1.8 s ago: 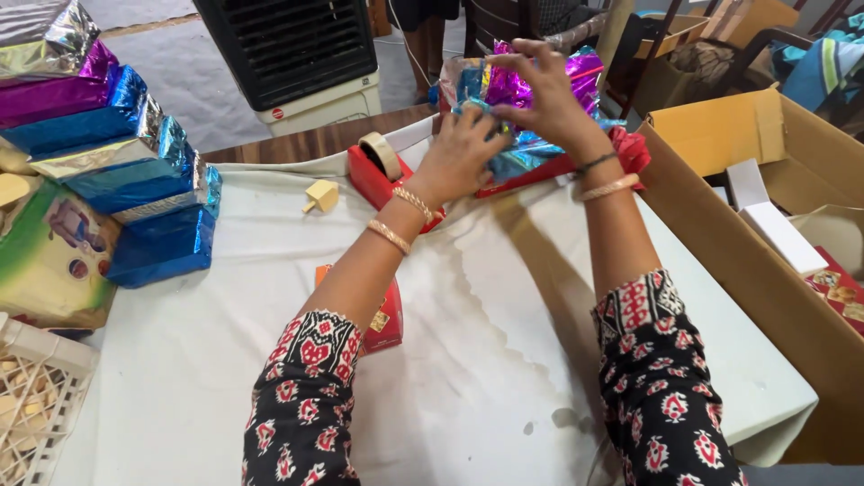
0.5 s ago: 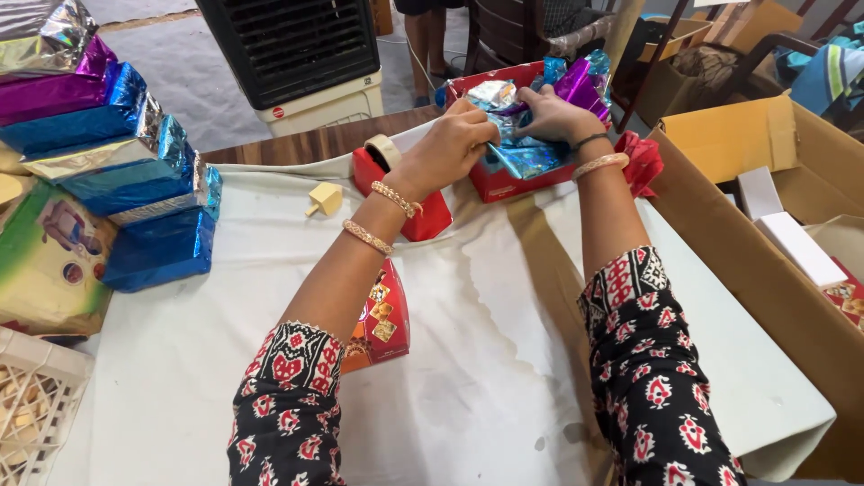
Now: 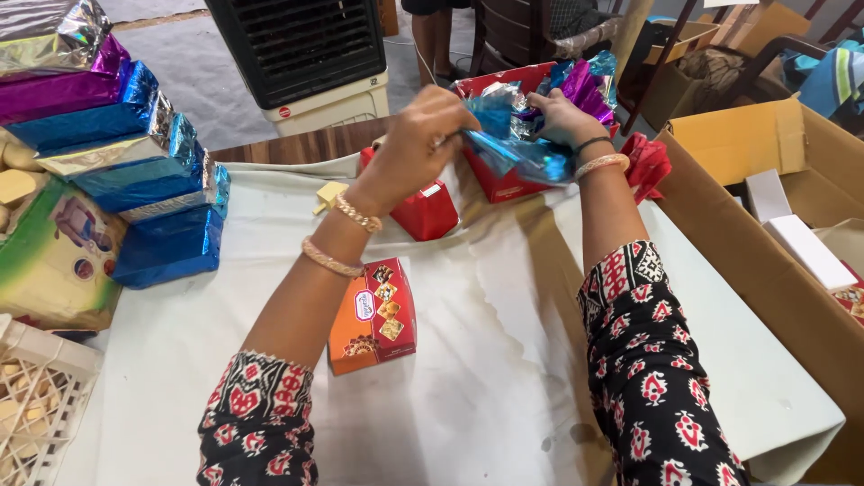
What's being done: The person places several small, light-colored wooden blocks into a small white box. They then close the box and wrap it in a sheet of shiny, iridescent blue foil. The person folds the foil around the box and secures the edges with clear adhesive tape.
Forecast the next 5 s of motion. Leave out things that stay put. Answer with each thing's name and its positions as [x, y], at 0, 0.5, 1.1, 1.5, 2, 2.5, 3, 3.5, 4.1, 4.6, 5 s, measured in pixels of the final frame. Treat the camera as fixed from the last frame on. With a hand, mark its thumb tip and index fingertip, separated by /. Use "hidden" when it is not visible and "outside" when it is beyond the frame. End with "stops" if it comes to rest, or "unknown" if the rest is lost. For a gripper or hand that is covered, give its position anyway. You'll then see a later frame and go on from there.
blue and silver iridescent foil sheet: [520, 153] [476, 373] [399, 432] [402, 430] [413, 414] [380, 332] [370, 311] [421, 299] [409, 274] [397, 325] [446, 378]
bunch of purple and blue foil sheets: [560, 94] [551, 95] [551, 99] [534, 99] [552, 98] [538, 139] stops
left hand: [456, 135]/[470, 126] [361, 264]/[372, 250] [366, 334]/[369, 324] [365, 337]/[371, 323] [351, 302]/[358, 289] [285, 227]/[285, 229] [255, 206]/[255, 225] [297, 240]/[273, 209] [306, 220]/[293, 220] [320, 243]/[298, 232] [383, 307]/[376, 294]
right hand: [534, 143]/[525, 99] [520, 126]/[522, 96] [532, 124]/[535, 125] [522, 101]/[528, 97] [511, 132]/[537, 145] [337, 397]/[301, 285] [374, 248]/[361, 226] [409, 227]/[407, 195] [428, 215]/[401, 224] [415, 250]/[402, 241] [406, 277]/[386, 258]

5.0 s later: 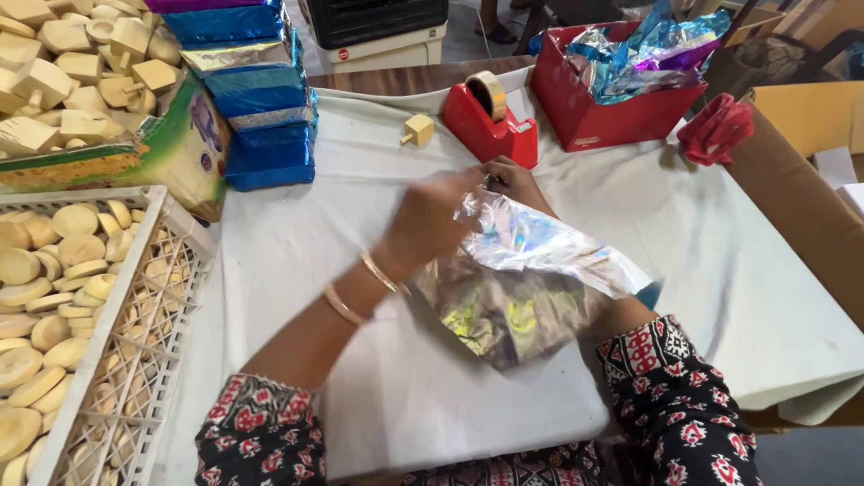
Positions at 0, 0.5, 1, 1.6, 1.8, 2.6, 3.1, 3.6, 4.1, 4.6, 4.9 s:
blue and silver iridescent foil sheet: [520, 277] [467, 282] [468, 255] [459, 258] [456, 271] [451, 270] [447, 273] [454, 283] [459, 267] [467, 264] [475, 264]
small red and orange box with white underside: hidden hidden hidden hidden [529, 224] [495, 195] [523, 178] [458, 196] [434, 218] [466, 225] [458, 245]
left hand: [482, 200]/[478, 187] [470, 250]/[476, 205] [459, 255]/[467, 188] [457, 251]/[456, 183] [458, 262]/[461, 191] [459, 258]/[453, 188] [450, 257]/[455, 221] [475, 261]/[463, 195] [411, 243]/[432, 182] [410, 242]/[434, 187] [410, 235]/[438, 198]
right hand: [484, 192]/[468, 172] [498, 171]/[492, 164] [498, 185]/[484, 178] [498, 187]/[484, 179] [531, 176]/[526, 157] [496, 177]/[508, 116] [520, 161]/[536, 111] [467, 194]/[485, 131] [439, 244]/[421, 204] [454, 279]/[426, 243] [517, 184]/[532, 186]

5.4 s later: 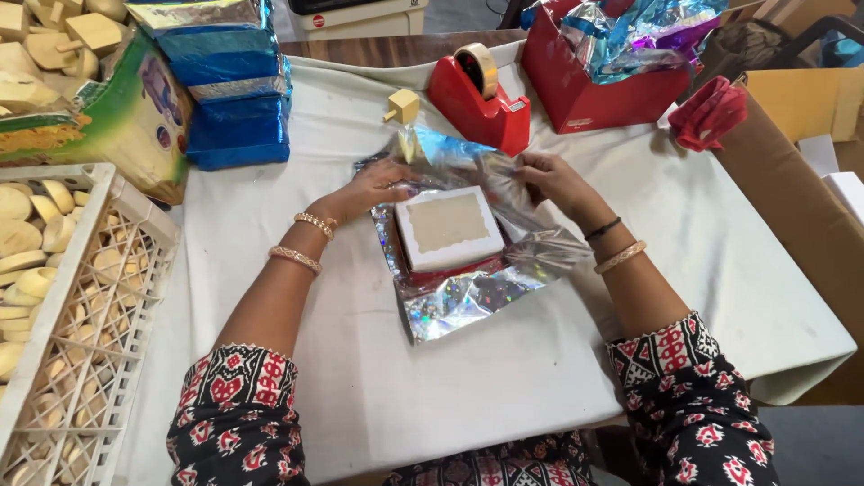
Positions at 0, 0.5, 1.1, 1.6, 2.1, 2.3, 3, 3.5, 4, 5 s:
small red and orange box with white underside: [448, 231] [448, 231] [451, 221] [458, 220] [453, 207] [456, 207] [466, 221] stops
left hand: [411, 196]/[419, 183] [414, 202]/[418, 185] [402, 206]/[418, 177] [403, 210]/[415, 177] [394, 207]/[420, 172] [415, 200]/[427, 177] [381, 147]/[377, 144] [401, 190]/[400, 184] [433, 206]/[432, 200] [431, 231]/[434, 221]
right hand: [513, 173]/[521, 183] [483, 213]/[482, 194] [494, 251]/[489, 184] [491, 249]/[479, 190] [486, 239]/[472, 184] [490, 229]/[475, 180] [519, 176]/[518, 167] [500, 204]/[502, 155] [499, 204]/[503, 172] [514, 215]/[520, 206]

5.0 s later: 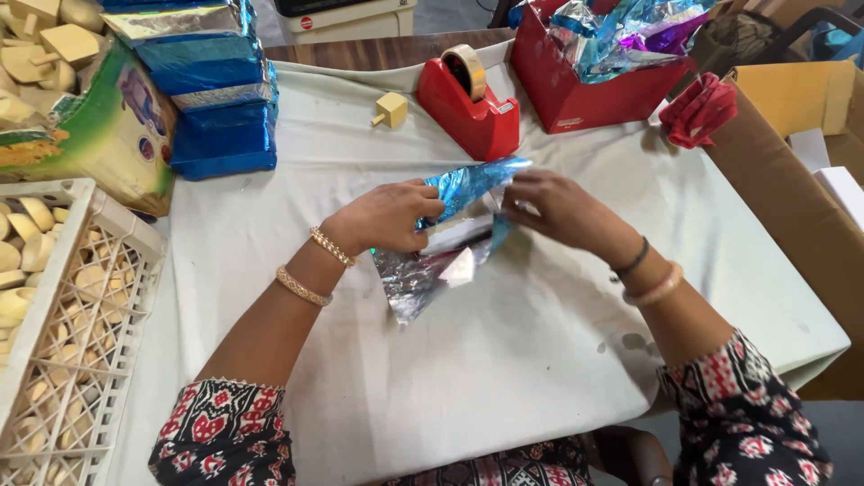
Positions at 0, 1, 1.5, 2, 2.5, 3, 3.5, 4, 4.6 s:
blue and silver iridescent foil sheet: [448, 232] [445, 216] [448, 216] [446, 215] [449, 214] [443, 210] [437, 208] [447, 216] [448, 215]
left hand: [420, 234]/[423, 224] [415, 210]/[406, 196] [410, 206]/[430, 194] [371, 201]/[380, 194] [469, 227]/[446, 188] [488, 244]/[459, 210] [476, 255]/[480, 217] [413, 202]/[423, 196] [408, 211]/[420, 199]
right hand: [502, 216]/[508, 207] [489, 176]/[506, 169] [490, 186]/[469, 175] [494, 190]/[470, 177] [493, 189]/[469, 178] [488, 191]/[471, 181] [487, 191]/[472, 181] [485, 190]/[472, 181] [476, 182]/[474, 176]

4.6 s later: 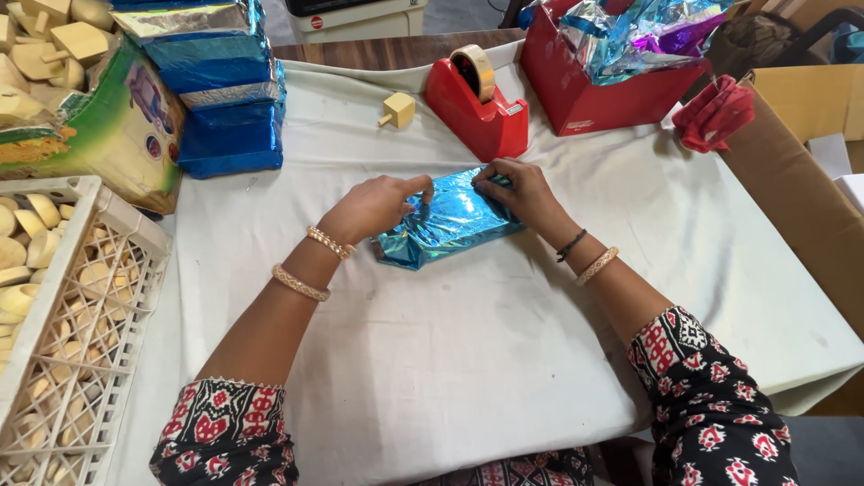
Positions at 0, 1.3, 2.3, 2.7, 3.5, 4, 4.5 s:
left hand: [412, 213]/[424, 201] [413, 216]/[441, 211] [408, 234]/[400, 215] [387, 238]/[379, 217] [465, 231]/[464, 222] [451, 233]/[448, 214] [454, 235]/[464, 196]
right hand: [481, 185]/[479, 179] [460, 197]/[459, 189] [449, 213]/[443, 200] [449, 211]/[445, 198] [458, 205]/[447, 195] [469, 178]/[459, 171] [544, 108]/[539, 107]

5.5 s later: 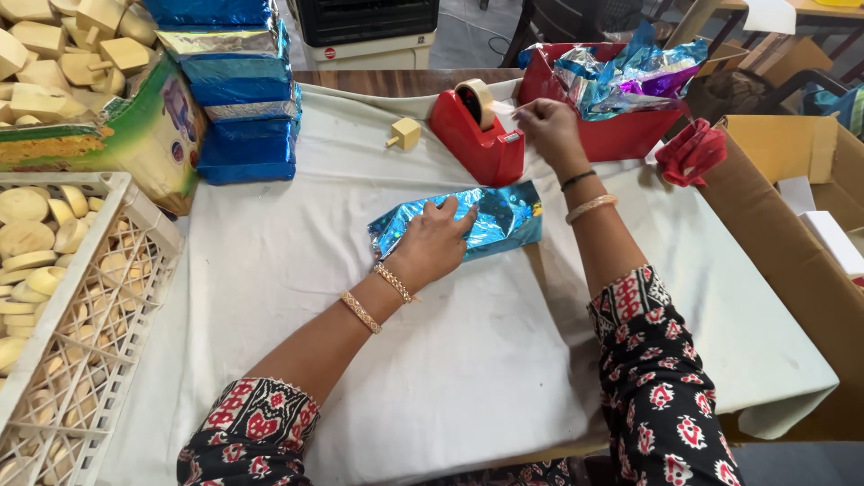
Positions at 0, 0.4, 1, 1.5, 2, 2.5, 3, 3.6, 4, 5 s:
blue and silver iridescent foil sheet: [462, 223] [464, 222] [464, 224] [458, 224] [456, 228] [461, 229] [466, 222] [462, 230] [454, 229] [456, 196]
piece of clear adhesive tape: [505, 109] [511, 139] [502, 153] hidden hidden hidden hidden hidden hidden hidden
left hand: [457, 241]/[473, 209] [457, 242]/[473, 209] [458, 245]/[474, 210] [458, 244]/[468, 217] [457, 244]/[470, 214] [458, 239]/[455, 205] [456, 239]/[448, 221] [451, 220]/[430, 203] [449, 222]/[415, 206] [455, 197]/[425, 135]
right hand: [518, 110]/[515, 114] [521, 144]/[531, 141] [506, 145]/[508, 143] [456, 203]/[458, 196] [456, 203]/[451, 186] [463, 210]/[462, 182] [487, 169]/[495, 156] [494, 276]/[513, 270] [495, 230]/[487, 228] [468, 168]/[474, 149]

